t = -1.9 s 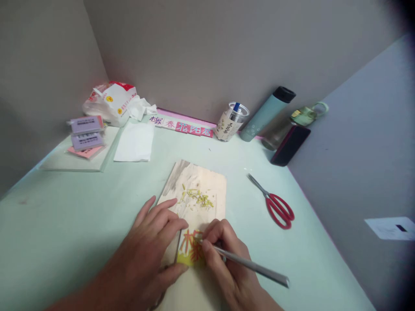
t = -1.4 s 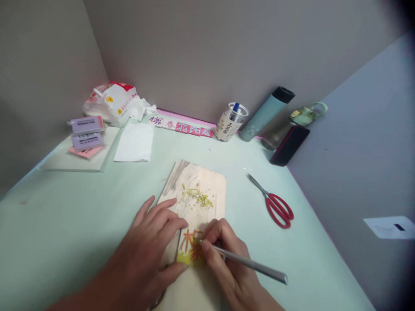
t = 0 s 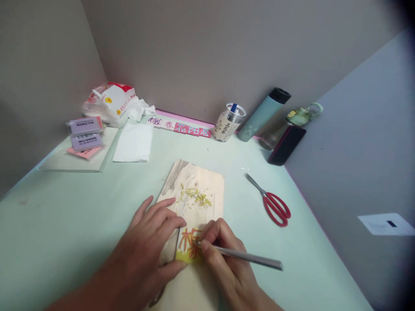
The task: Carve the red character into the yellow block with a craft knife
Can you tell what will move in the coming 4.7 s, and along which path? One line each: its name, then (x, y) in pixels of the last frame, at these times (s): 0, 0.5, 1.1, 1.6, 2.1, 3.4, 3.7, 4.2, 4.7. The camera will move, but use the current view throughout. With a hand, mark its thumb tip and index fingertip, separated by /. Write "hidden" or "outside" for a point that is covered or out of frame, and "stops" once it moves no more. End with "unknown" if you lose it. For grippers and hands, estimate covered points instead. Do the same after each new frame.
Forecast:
silver craft knife: (239, 254) (247, 257) (242, 258) (240, 260) (239, 258) (211, 288) (242, 277) (242, 262) (241, 262)
right hand: (204, 238)/(209, 252) (211, 238)/(213, 252) (206, 237)/(209, 250) (205, 237)/(206, 250) (203, 239)/(208, 252) (200, 254)/(200, 275) (205, 245)/(207, 260) (206, 240)/(208, 254) (205, 240)/(209, 255)

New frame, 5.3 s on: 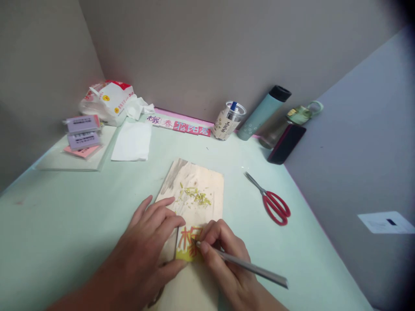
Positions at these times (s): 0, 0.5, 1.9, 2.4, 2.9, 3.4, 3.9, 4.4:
silver craft knife: (241, 263) (241, 264) (238, 265) (237, 264) (237, 270) (238, 276) stops
yellow block with red character: (190, 244) (190, 243) (189, 244) (185, 244) (183, 248) stops
left hand: (177, 250)/(185, 231) (176, 250)/(185, 232) (178, 250)/(171, 254) (172, 254)/(177, 242) (172, 253)/(188, 231) stops
right hand: (203, 241)/(210, 255) (203, 242)/(210, 256) (200, 248)/(208, 262) (200, 248)/(208, 261) (196, 251)/(205, 265) (199, 253)/(207, 269) (198, 256)/(206, 271) (198, 258)/(207, 273)

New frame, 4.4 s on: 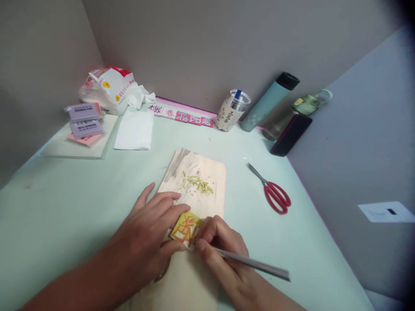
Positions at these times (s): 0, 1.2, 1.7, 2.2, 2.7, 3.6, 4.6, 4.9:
silver craft knife: (241, 258) (242, 272) (242, 276) (242, 276) (240, 278) (241, 265) (235, 245) (234, 243)
yellow block with red character: (186, 231) (180, 233) (180, 234) (181, 235) (182, 237) (184, 235) (185, 240) (185, 241)
left hand: (180, 235)/(190, 214) (180, 248)/(175, 227) (174, 242)/(183, 221) (182, 240)/(189, 217) (183, 244)/(189, 218) (185, 246)/(184, 225) (182, 224)/(185, 233) (187, 225)/(186, 235)
right hand: (202, 240)/(210, 253) (200, 241)/(210, 255) (202, 240)/(211, 253) (202, 238)/(211, 250) (199, 238)/(210, 250) (203, 240)/(211, 253) (207, 236)/(217, 242) (206, 237)/(215, 244)

